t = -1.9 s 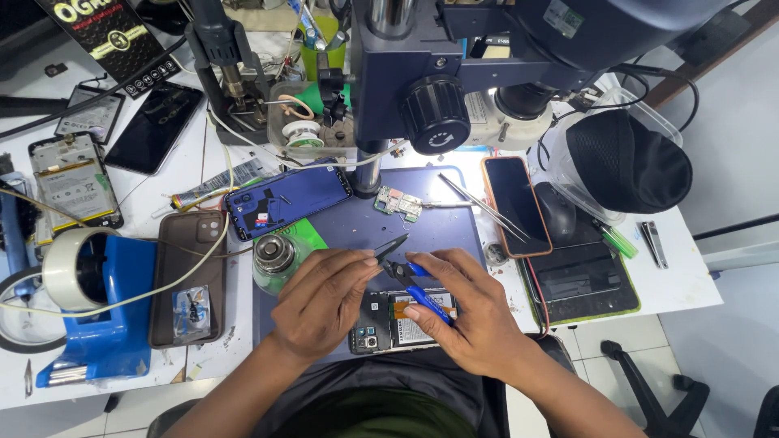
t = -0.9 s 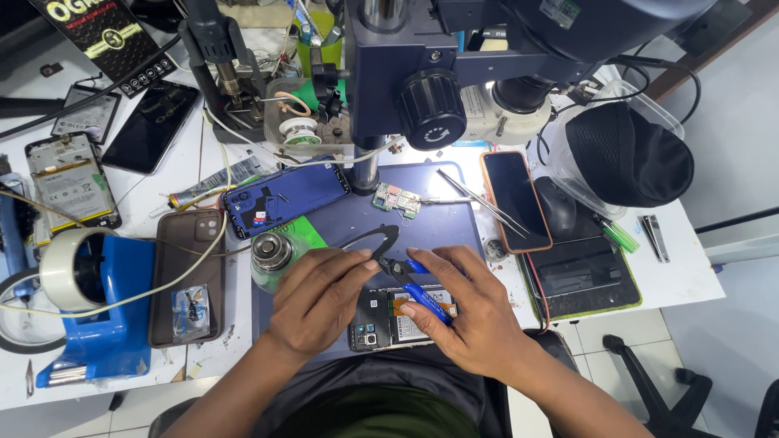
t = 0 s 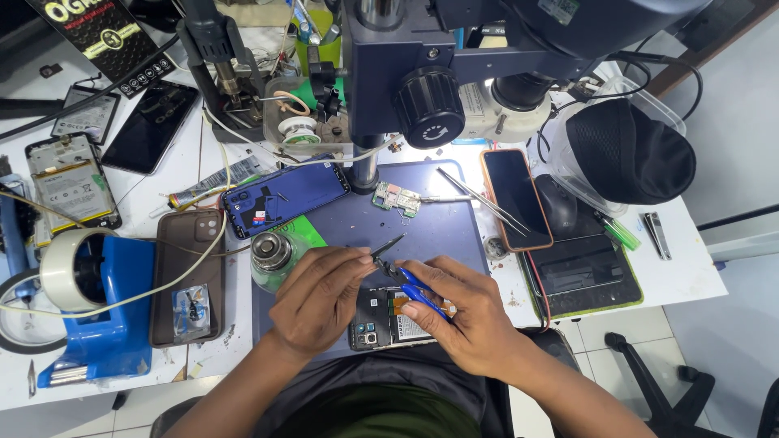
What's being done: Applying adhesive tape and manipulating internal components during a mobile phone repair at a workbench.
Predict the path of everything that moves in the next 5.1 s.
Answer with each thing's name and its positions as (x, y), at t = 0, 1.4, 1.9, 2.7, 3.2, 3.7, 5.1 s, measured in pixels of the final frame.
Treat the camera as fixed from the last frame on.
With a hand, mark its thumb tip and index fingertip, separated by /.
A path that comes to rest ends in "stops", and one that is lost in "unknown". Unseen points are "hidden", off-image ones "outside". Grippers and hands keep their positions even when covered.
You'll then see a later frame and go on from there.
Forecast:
blue-handled flush cutters: (413, 283) (446, 251) (458, 269) (439, 262) (461, 252) (504, 245) (416, 280)
black adhesive tape roll: (376, 252) (358, 237) (360, 239) (363, 236) (362, 235) (365, 234) (377, 248)
left hand: (368, 270)/(368, 262) (344, 242)/(351, 243) (348, 245)/(355, 246) (350, 247)/(359, 242) (350, 246)/(359, 241) (351, 243)/(360, 240) (365, 260)/(375, 261)
right hand: (406, 307)/(398, 262) (436, 280)/(417, 253) (450, 284)/(429, 257) (431, 283)/(431, 232) (450, 273)/(445, 217) (535, 242)/(446, 218) (404, 296)/(405, 252)

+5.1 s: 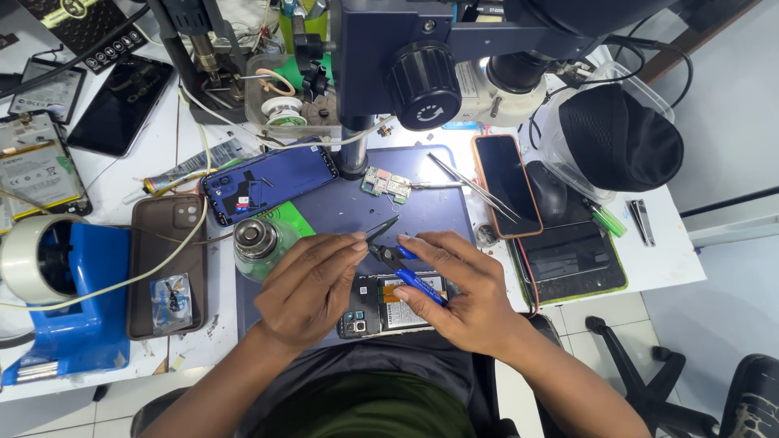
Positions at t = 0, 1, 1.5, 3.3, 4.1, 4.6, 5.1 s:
blue-handled flush cutters: (409, 269) (409, 270) (410, 270) (433, 221) stops
black adhesive tape roll: (369, 236) (370, 236) (372, 238) (151, 184) stops
metal tweezers: (473, 187) (473, 187) (473, 187) (472, 187) (458, 202) (476, 204) (472, 205)
left hand: (358, 249)/(368, 250) (359, 247)/(368, 248) (360, 246)/(370, 247) (227, 276)/(215, 255) (391, 319)/(373, 270) stops
right hand: (397, 286)/(399, 241) (398, 285)/(395, 245) (397, 281)/(396, 247) (479, 198)/(485, 186) (438, 227)/(438, 218) (437, 218)/(441, 216) (433, 220)/(439, 219)

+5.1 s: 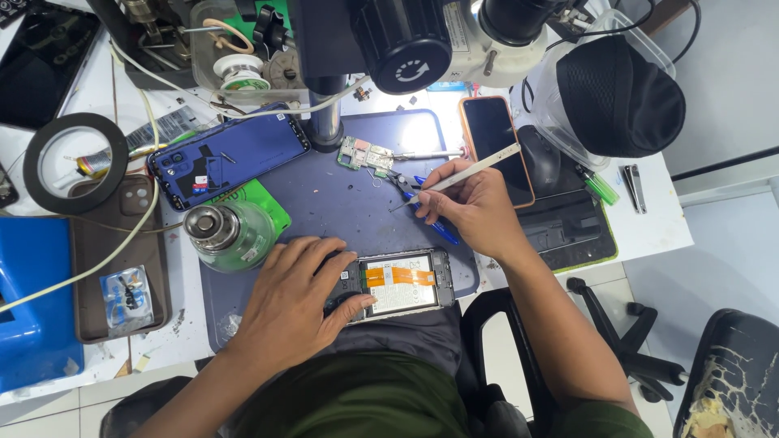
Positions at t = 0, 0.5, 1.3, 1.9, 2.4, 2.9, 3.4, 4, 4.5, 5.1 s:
metal tweezers: (460, 176) (454, 187) (455, 188) (436, 200) (468, 177) (460, 176) (458, 179) (458, 180) (455, 178) (431, 203)
left hand: (371, 300)/(351, 255) (360, 285)/(346, 254) (342, 257)/(344, 265) (364, 254)/(355, 234) (333, 236)/(347, 227) (346, 240)/(342, 223) (350, 245)/(345, 233) (359, 297)/(323, 249) (357, 309)/(328, 254) (352, 260)/(354, 241)
right hand: (417, 195)/(423, 193) (413, 209)/(416, 205) (415, 215)/(416, 206) (401, 224)/(402, 218) (424, 191)/(428, 185) (416, 190)/(420, 185) (416, 195)/(419, 186) (418, 198)/(422, 190) (417, 188)/(419, 183) (400, 222)/(397, 214)

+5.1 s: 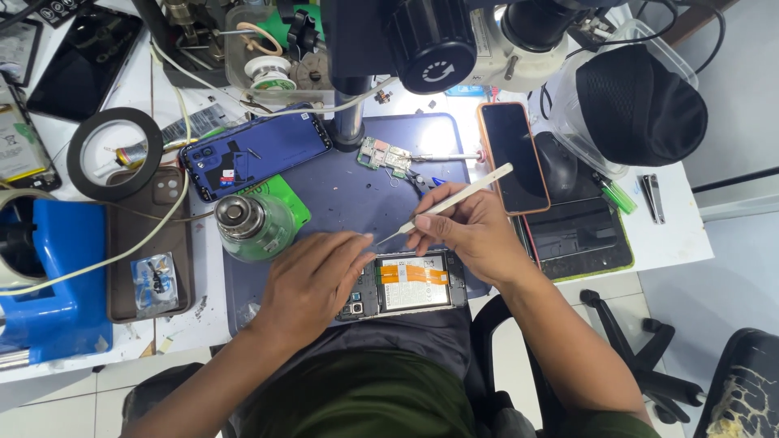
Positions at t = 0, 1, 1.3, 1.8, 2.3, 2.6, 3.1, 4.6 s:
left hand: (369, 256)/(372, 237) (358, 250)/(366, 243) (360, 251)/(366, 245) (359, 250)/(366, 243) (360, 252)/(366, 243) (360, 251)/(366, 243) (360, 251)/(366, 244) (363, 253)/(361, 250)

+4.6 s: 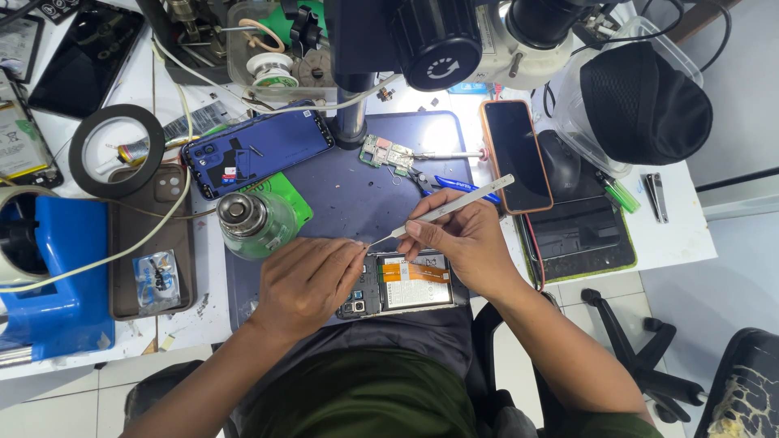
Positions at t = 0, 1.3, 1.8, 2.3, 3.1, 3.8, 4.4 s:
metal tweezers: (443, 211) (459, 203) (470, 202) (473, 202) (487, 231) (478, 231) (471, 220)
opened phone with orange flex cable: (400, 285) (401, 284) (403, 285) (392, 302) (398, 268) (391, 252) (387, 258)
left hand: (365, 252)/(363, 249) (382, 320)/(348, 258) (380, 302)/(375, 246) (366, 331)/(372, 240) (377, 285)/(356, 253) (371, 267)/(358, 241) (364, 269)/(370, 261)
right hand: (408, 228)/(409, 222) (419, 218)/(424, 214) (430, 216)/(432, 211) (433, 216)/(435, 213) (441, 244)/(444, 239) (428, 245)/(434, 241) (423, 236)/(427, 233)

